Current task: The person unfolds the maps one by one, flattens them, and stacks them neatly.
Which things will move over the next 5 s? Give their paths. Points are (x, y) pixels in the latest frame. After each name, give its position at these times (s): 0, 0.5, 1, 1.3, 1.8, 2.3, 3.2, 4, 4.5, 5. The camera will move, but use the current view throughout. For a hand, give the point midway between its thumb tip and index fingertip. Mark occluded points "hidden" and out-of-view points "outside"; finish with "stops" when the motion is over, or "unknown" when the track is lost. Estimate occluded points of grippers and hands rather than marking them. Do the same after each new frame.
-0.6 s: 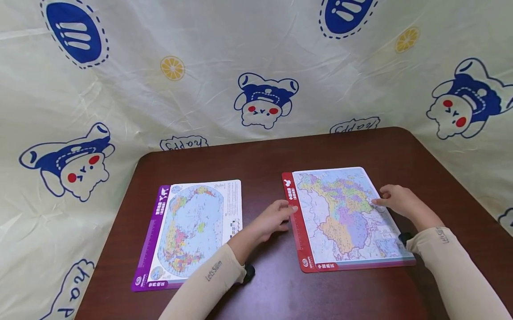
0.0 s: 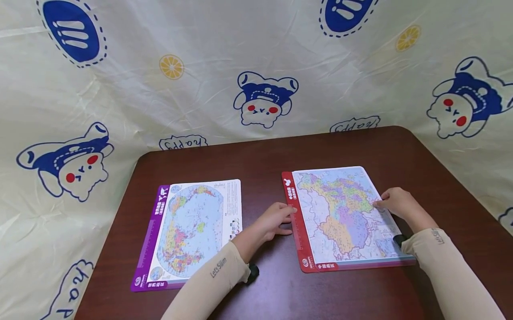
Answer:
red-edged folding China map: (344, 218) (343, 217) (331, 200) (316, 189) (292, 189) (282, 191) (283, 188) (298, 173) stops
left hand: (303, 207) (303, 204) (290, 191) (275, 181) (255, 179) (242, 183) (233, 180) (198, 182) (181, 180) (175, 175)
right hand: (383, 205) (383, 202) (376, 184) (365, 177) (341, 174) (334, 177) (337, 169) (379, 158) (403, 158) (415, 153)

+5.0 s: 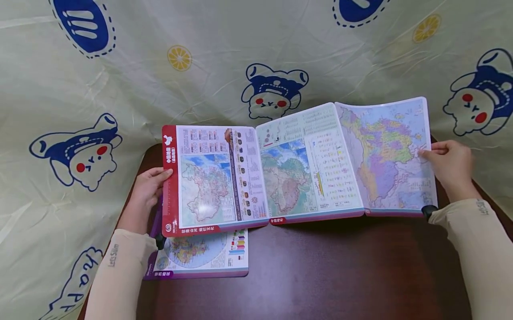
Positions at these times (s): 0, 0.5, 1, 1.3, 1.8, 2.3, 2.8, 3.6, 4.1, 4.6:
red-edged folding China map: (303, 169) (297, 174) (297, 177) (297, 180) (298, 182) (299, 181) (299, 180) (298, 180) (296, 173) (294, 166)
left hand: (182, 168) (180, 167) (183, 167) (186, 167) (186, 169) (187, 175) (212, 184) (238, 215) (238, 207) (240, 197)
right hand: (430, 151) (427, 145) (420, 145) (415, 143) (414, 146) (406, 147) (369, 164) (348, 203) (344, 193) (342, 184)

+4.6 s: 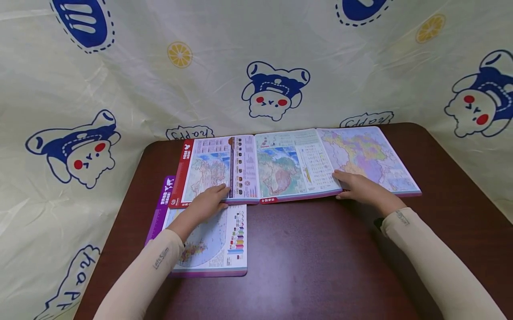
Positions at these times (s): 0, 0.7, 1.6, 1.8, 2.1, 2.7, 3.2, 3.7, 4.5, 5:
purple-edged folding world map: (200, 231) (200, 231) (200, 231) (198, 225) (202, 229) (213, 245) (213, 260) (210, 257) (231, 228) (247, 205)
left hand: (239, 196) (236, 194) (174, 205) (173, 207) (173, 209) (179, 229) (181, 247) (180, 242) (189, 220) (203, 207)

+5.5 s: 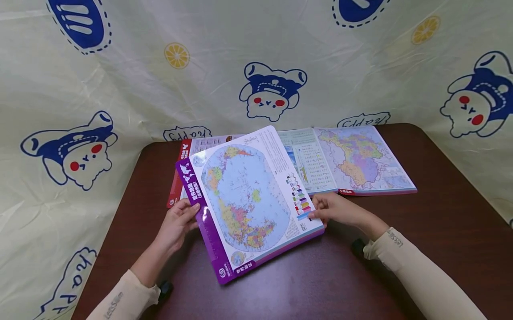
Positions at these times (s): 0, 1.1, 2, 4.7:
purple-edged folding world map: (250, 201) (261, 175) (267, 166) (293, 165)
left hand: (209, 205) (228, 209) (217, 203) (181, 178)
right hand: (321, 214) (324, 195) (336, 189) (415, 173)

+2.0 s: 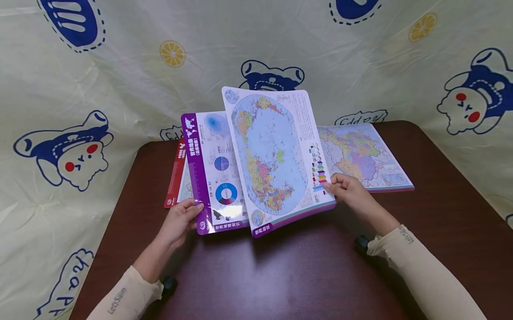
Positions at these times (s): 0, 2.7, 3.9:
purple-edged folding world map: (265, 164) (291, 164) (290, 161)
left hand: (215, 202) (178, 177) (192, 181)
right hand: (334, 187) (412, 171) unknown

